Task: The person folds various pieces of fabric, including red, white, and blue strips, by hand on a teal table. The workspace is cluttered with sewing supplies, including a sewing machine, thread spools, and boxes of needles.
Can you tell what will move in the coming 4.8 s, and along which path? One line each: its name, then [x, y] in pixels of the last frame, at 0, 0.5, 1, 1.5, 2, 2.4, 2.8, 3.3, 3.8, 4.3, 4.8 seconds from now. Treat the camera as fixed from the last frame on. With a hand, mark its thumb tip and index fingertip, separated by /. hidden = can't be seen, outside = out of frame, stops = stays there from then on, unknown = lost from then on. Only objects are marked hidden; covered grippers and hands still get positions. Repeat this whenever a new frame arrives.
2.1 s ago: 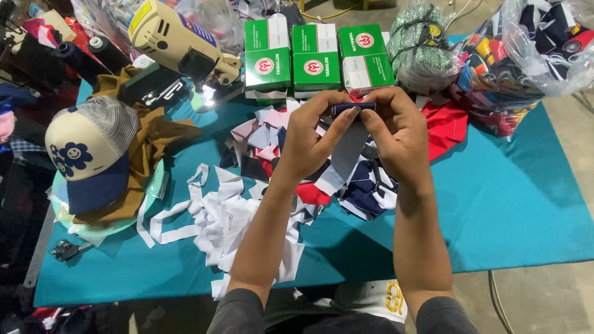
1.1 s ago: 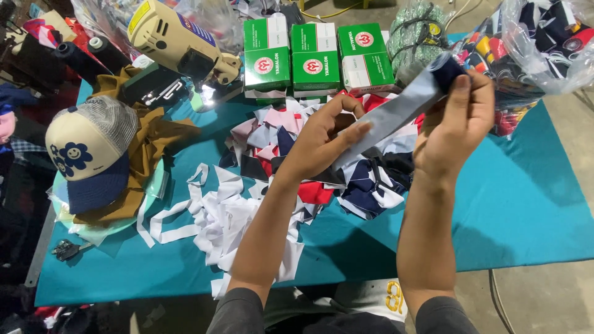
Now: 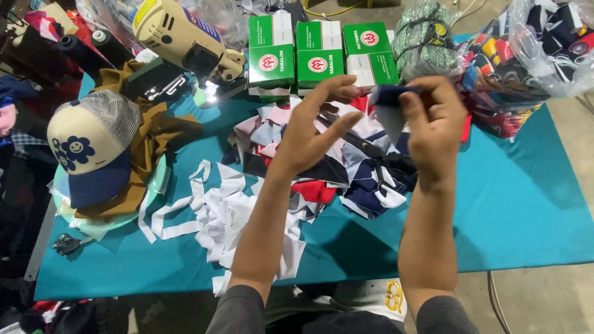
navy fabric strip with pale backing: [394, 100] [362, 111] [364, 127] [362, 114] [360, 107] [366, 115] [366, 116] [373, 105] [371, 105] [362, 123] [367, 111]
left hand: [363, 118]/[358, 78] [355, 116]/[361, 96] [356, 133]/[369, 115] [362, 115]/[365, 99] [351, 107]/[361, 94] [357, 123]/[365, 99] [363, 119]/[368, 96] [358, 107]/[355, 65] [360, 115]/[367, 88] [351, 127]/[364, 118] [362, 124]/[367, 94]
right hand: [409, 91]/[406, 87] [367, 116]/[372, 101] [384, 116]/[381, 109] [385, 112]/[408, 66] [368, 116]/[370, 99] [374, 114]/[380, 102] [393, 114]/[387, 87] [384, 100]/[381, 91] [380, 108]/[382, 95] [376, 117]/[377, 111] [375, 110]/[388, 91]

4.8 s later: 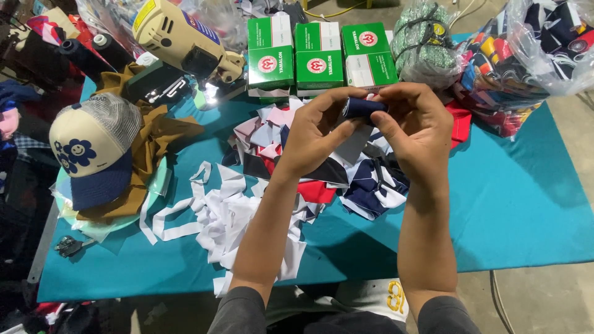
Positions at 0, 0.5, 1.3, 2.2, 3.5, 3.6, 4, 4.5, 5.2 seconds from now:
navy fabric strip with pale backing: [364, 110] [365, 109] [367, 112] [359, 104] [361, 105] [360, 104] [354, 111] [400, 84] [425, 80]
left hand: [359, 124]/[364, 93] [357, 114]/[360, 98] [362, 119]/[357, 108] [351, 116]/[351, 86] [352, 109]/[368, 92] [356, 110]/[370, 90] [356, 115]/[364, 89] [369, 121]/[368, 96] [340, 95]/[340, 85]
right hand: [372, 110]/[384, 90] [365, 118]/[370, 95] [370, 120]/[368, 104] [359, 124]/[365, 84] [370, 114]/[375, 97] [372, 110]/[376, 94] [366, 119]/[365, 89] [432, 83]/[431, 75] [458, 80]/[461, 74]

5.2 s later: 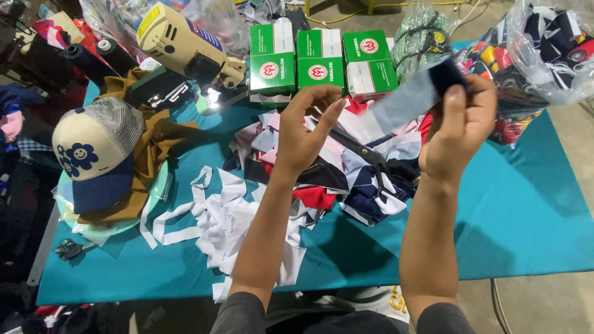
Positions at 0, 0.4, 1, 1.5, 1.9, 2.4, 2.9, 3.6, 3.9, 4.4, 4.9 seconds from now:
navy fabric strip with pale backing: [425, 89] [356, 117] [316, 93] [309, 92] [327, 97] [365, 129] [359, 129] [351, 120] [351, 124] [354, 114] [354, 114]
left hand: [341, 105]/[341, 94] [356, 128]/[356, 104] [306, 89]/[302, 77] [291, 84]/[285, 73] [327, 102]/[327, 89] [364, 135]/[365, 114] [361, 134]/[361, 112] [354, 125]/[357, 107] [335, 107]/[357, 107] [346, 115]/[351, 104] [349, 122]/[351, 106]
right hand: [458, 90]/[460, 84] [369, 121]/[366, 107] [342, 125]/[341, 120] [351, 132]/[350, 127] [385, 107]/[391, 80] [406, 122]/[404, 60] [399, 125]/[399, 62] [363, 129]/[360, 115] [363, 124]/[357, 117] [361, 121]/[360, 109] [363, 117]/[360, 123]

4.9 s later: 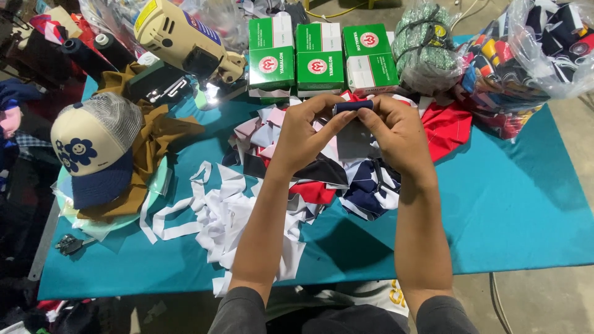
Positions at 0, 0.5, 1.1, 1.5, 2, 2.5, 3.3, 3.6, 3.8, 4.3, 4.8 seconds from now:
right hand: [363, 112]/[359, 117] [362, 112]/[360, 107] [371, 108]/[361, 103] [369, 114]/[368, 98] [364, 110]/[361, 108] [362, 115]/[365, 96] [362, 119]/[366, 104] [357, 114]/[363, 102] [358, 114]/[361, 100] [367, 112]/[371, 97] [357, 122]/[368, 91]

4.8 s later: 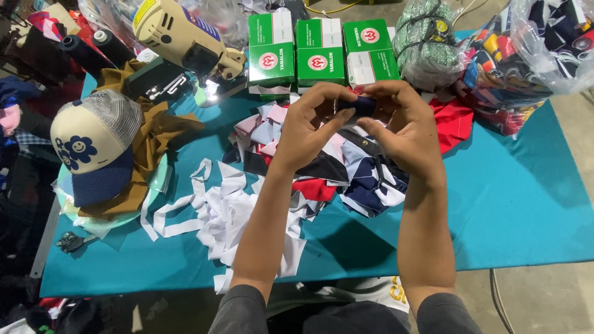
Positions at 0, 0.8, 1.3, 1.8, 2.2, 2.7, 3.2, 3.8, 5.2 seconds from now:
left hand: [347, 113]/[352, 94] [355, 115]/[358, 91] [355, 116]/[356, 87] [353, 114]/[358, 94] [350, 110]/[355, 93] [351, 107]/[353, 93] [356, 111]/[355, 94] [350, 103]/[352, 92] [351, 127]/[349, 122]
right hand: [358, 119]/[368, 87] [367, 111]/[365, 94] [365, 107]/[367, 92] [354, 115]/[361, 94] [361, 111]/[364, 100] [360, 107]/[358, 110] [363, 101]/[358, 112] [366, 99]/[358, 103] unknown

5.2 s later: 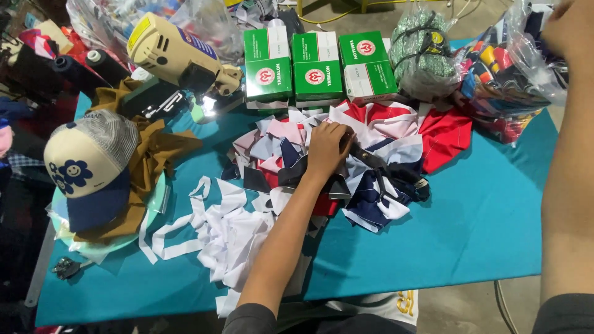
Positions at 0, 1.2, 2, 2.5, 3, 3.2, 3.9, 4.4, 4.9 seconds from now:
red fabric strip with pink backing: hidden [296, 99] [397, 121] [421, 119] [417, 118] [376, 159] [391, 135] [395, 120] [344, 157]
left hand: [352, 138]/[349, 133] [280, 99]/[287, 86] [342, 167]/[353, 133] [284, 125]/[285, 130] [285, 106]/[281, 99] [325, 124]/[336, 110] [376, 166]/[380, 132] [318, 133]/[311, 111] [363, 158]/[363, 127]

